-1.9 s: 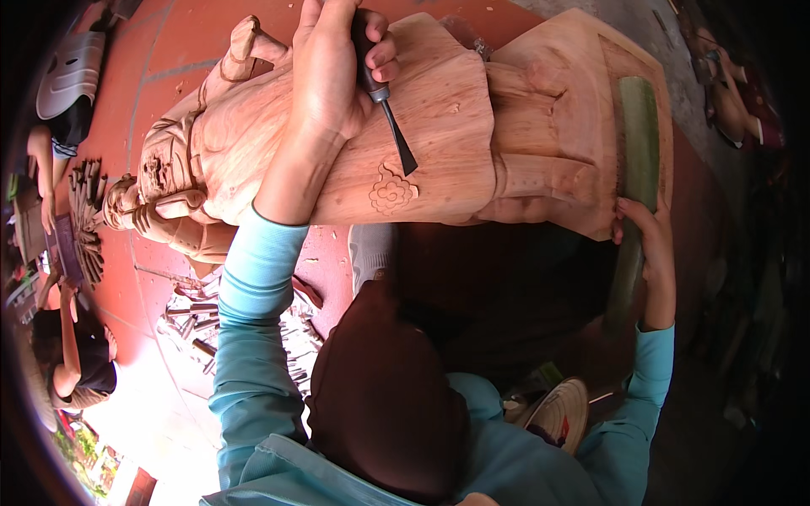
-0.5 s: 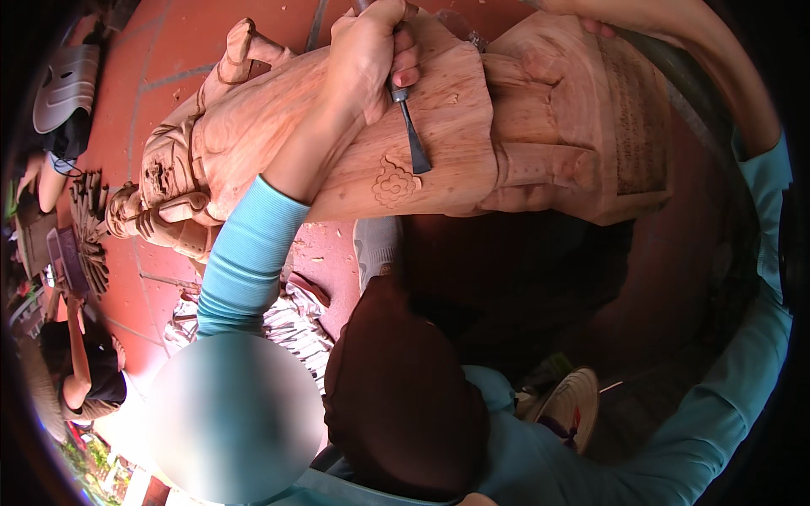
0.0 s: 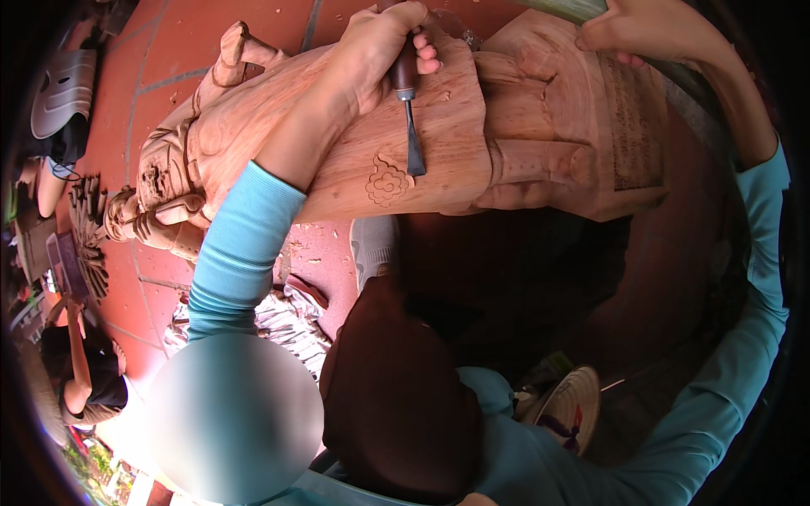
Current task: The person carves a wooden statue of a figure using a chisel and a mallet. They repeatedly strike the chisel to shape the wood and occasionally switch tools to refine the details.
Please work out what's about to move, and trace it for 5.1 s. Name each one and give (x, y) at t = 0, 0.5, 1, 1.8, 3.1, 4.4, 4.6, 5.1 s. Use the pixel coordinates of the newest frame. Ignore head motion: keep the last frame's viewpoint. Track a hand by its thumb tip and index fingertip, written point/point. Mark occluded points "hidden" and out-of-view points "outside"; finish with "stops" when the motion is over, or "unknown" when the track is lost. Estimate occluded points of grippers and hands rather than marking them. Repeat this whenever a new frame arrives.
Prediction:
wood-handled flat chisel: (405, 91) (403, 98) (320, 261) (460, 259) (483, 206) (477, 228) (492, 241) (492, 212)
green club mallet: (614, 25) (589, 18) (592, 170) (572, 245) (564, 246) (542, 266) (558, 270) (574, 263)
left hand: (421, 10)/(428, 20) (419, 15)/(422, 35) (380, 252)/(388, 222) (520, 273)/(529, 245) (543, 246)/(553, 215) (521, 271)/(538, 244) (544, 290)/(565, 260) (551, 250)/(564, 213)
right hand: (587, 32)/outside (562, 45)/outside (571, 261)/(591, 184) (532, 277)/(544, 253) (518, 245)/(536, 229) (503, 255)/(520, 241) (509, 260)/(529, 247) (533, 254)/(545, 244)

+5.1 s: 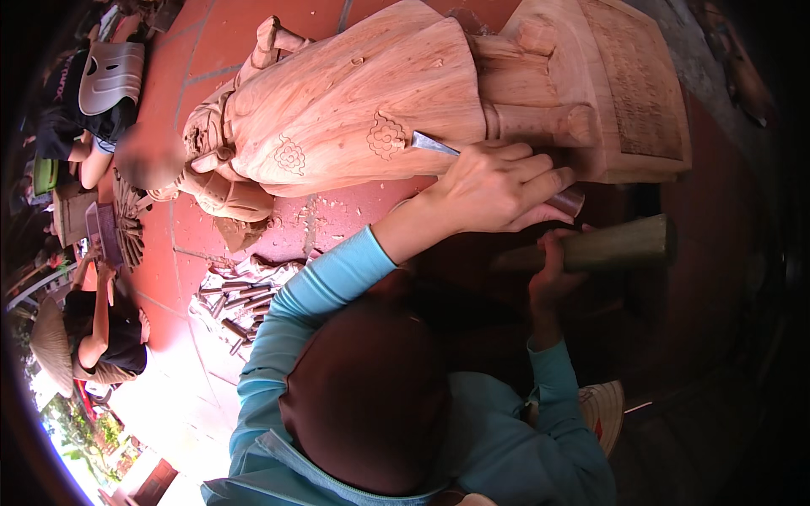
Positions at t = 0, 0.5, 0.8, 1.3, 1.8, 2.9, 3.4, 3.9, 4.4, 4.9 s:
wood-handled flat chisel: (494, 170) (487, 163) (489, 163) (493, 154) (496, 140) (490, 121) (485, 97) (485, 108) (472, 156) (348, 193)
green club mallet: (592, 248) (592, 230) (588, 236) (594, 201) (628, 187) (611, 170) (618, 137) (634, 142) (635, 187) (571, 246)
left hand: (557, 214)/(567, 172) (553, 206)/(562, 167) (549, 207)/(561, 167) (565, 197)/(575, 153) (575, 171)/(573, 124) (571, 135)/(559, 99) (574, 99)/(556, 59) (573, 111)/(558, 68) (566, 186)/(574, 126) (406, 190)/(388, 165)
right hand: (549, 234)/(563, 225) (543, 226)/(560, 217) (533, 229)/(551, 219) (546, 219)/(570, 204) (576, 210)/(595, 198) (589, 210)/(610, 179) (601, 186)/(615, 145) (604, 194)/(615, 160) (589, 220)/(612, 192) (541, 271)/(566, 229)

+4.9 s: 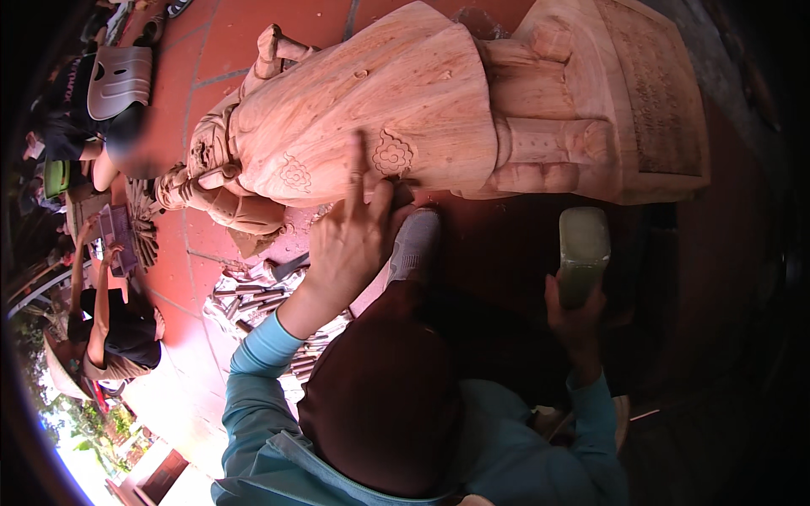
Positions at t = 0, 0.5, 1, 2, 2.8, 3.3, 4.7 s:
wood-handled flat chisel: (354, 213) (474, 230) (464, 228) (486, 200) (501, 237) (482, 208) (461, 204)
green club mallet: (581, 263) (571, 315) (565, 322) (583, 283) (624, 290) (615, 305) (633, 313)
left hand: (413, 208)/(394, 183) (501, 267)/(497, 265) (498, 275)/(485, 267) (540, 221)/(531, 220) (540, 297)/(565, 288) (553, 259)/(562, 249) (540, 247)/(544, 233)
right hand: (549, 286)/(576, 246) (529, 278)/(534, 284) (524, 285)/(542, 274) (545, 261)/(551, 253) (544, 283)/(549, 276) (546, 275)/(578, 257) (597, 261)/(611, 253)

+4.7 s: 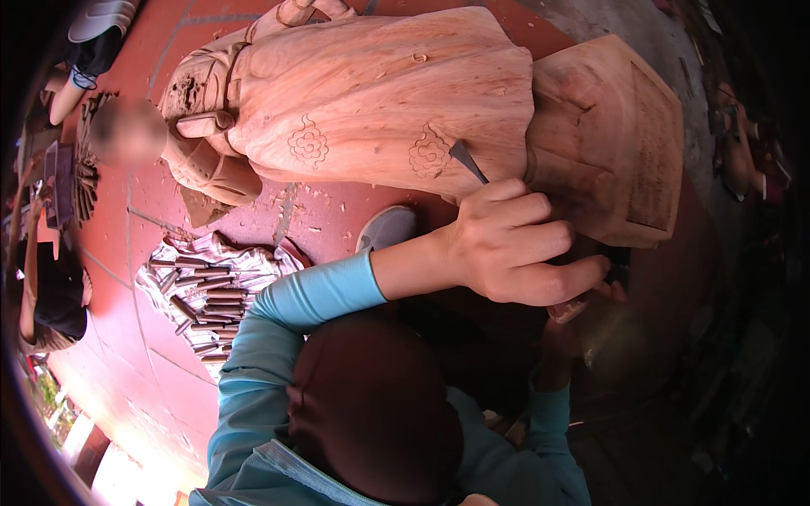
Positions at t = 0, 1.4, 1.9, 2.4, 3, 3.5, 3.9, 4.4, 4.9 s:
wood-handled flat chisel: (511, 224) (526, 134) (549, 185) (543, 167) (537, 145) (560, 231) (534, 205) (530, 187) (531, 178)
green club mallet: (605, 335) (687, 264) (698, 207) (696, 215) (704, 211) (679, 287) (610, 275) (626, 264) (626, 225)
left hand: (576, 277)/(589, 267) (581, 122)/(598, 64) (612, 211)/(628, 183) (602, 174)/(630, 138) (592, 150)/(614, 105) (592, 276)/(626, 250) (607, 257)/(618, 218) (602, 228)/(599, 186) (603, 204)/(598, 166)
right hand: (579, 288)/(592, 283) (624, 258)/(644, 238) (636, 238)/(666, 217) (632, 242)/(654, 232) (635, 239)/(661, 221) (607, 270)/(647, 249) (553, 283)/(580, 259) (577, 271)/(607, 248) (596, 254)/(623, 231)

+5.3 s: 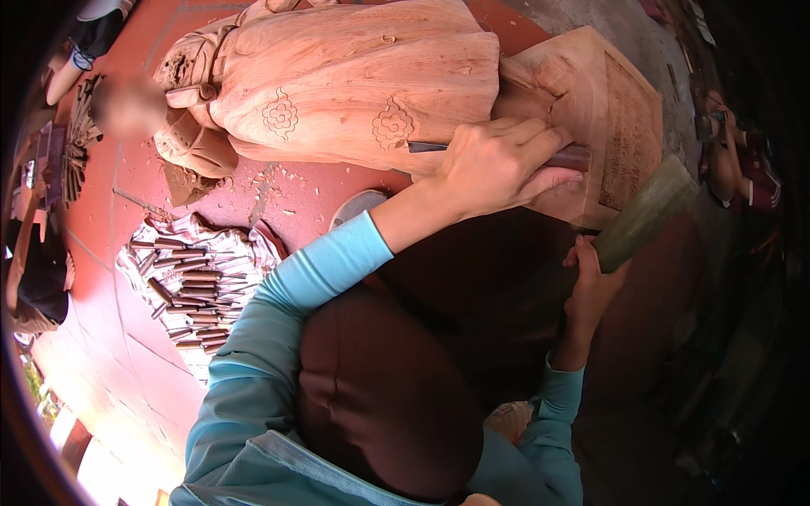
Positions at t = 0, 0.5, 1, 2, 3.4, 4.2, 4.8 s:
wood-handled flat chisel: (496, 152) (491, 156) (489, 164) (469, 193) (418, 210) (360, 201) (493, 167)
green club mallet: (635, 224) (606, 216) (586, 219) (543, 273) (489, 273) (536, 261) (577, 246)
left hand: (568, 179)/(564, 138) (560, 183)/(559, 139) (539, 182)/(557, 156) (508, 232)/(527, 209) (429, 252)/(440, 247) (433, 203)/(410, 167) (562, 213)/(547, 173)
right hand: (576, 238)/(598, 222) (566, 242)/(596, 220) (547, 246)/(575, 227) (502, 256)/(514, 254) (445, 260)/(456, 256) (487, 255)/(493, 252) (525, 248)/(542, 244)

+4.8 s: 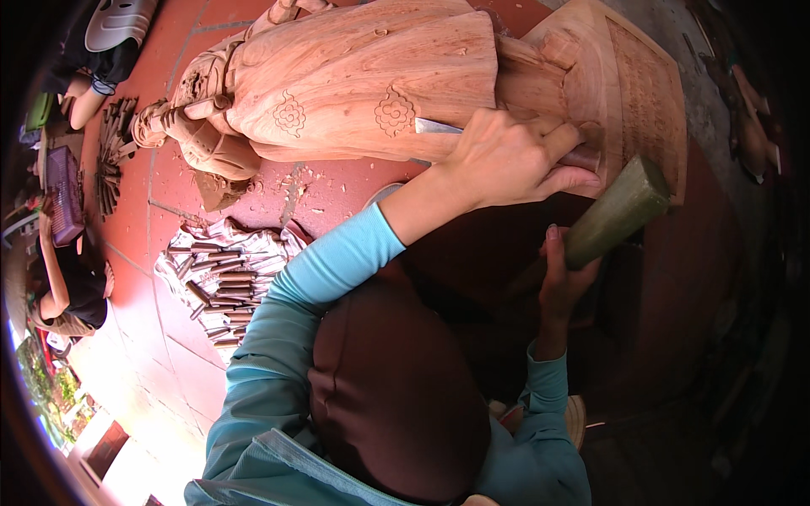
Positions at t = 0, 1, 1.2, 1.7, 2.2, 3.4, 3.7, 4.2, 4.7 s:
wood-handled flat chisel: (504, 142) (497, 153) (501, 151) (498, 139) (516, 191) (498, 152) (492, 149) (499, 195) (449, 201)
green club mallet: (605, 223) (613, 223) (616, 222) (609, 201) (624, 205) (619, 240) (628, 258) (639, 261) (605, 288)
left hand: (580, 184)/(561, 143) (580, 201)/(566, 157) (584, 205)/(572, 158) (581, 178)/(566, 138) (576, 235)/(585, 191) (575, 192)/(586, 139) (566, 184)/(571, 133) (556, 234)/(526, 223) (502, 255)/(461, 241)
right hand: (550, 228)/(569, 224) (563, 225)/(581, 220) (562, 226)/(580, 221) (562, 220)/(586, 208) (560, 228)/(593, 213) (557, 242)/(577, 239) (567, 245)/(589, 238) (572, 248)/(590, 235) (558, 264)/(563, 268)

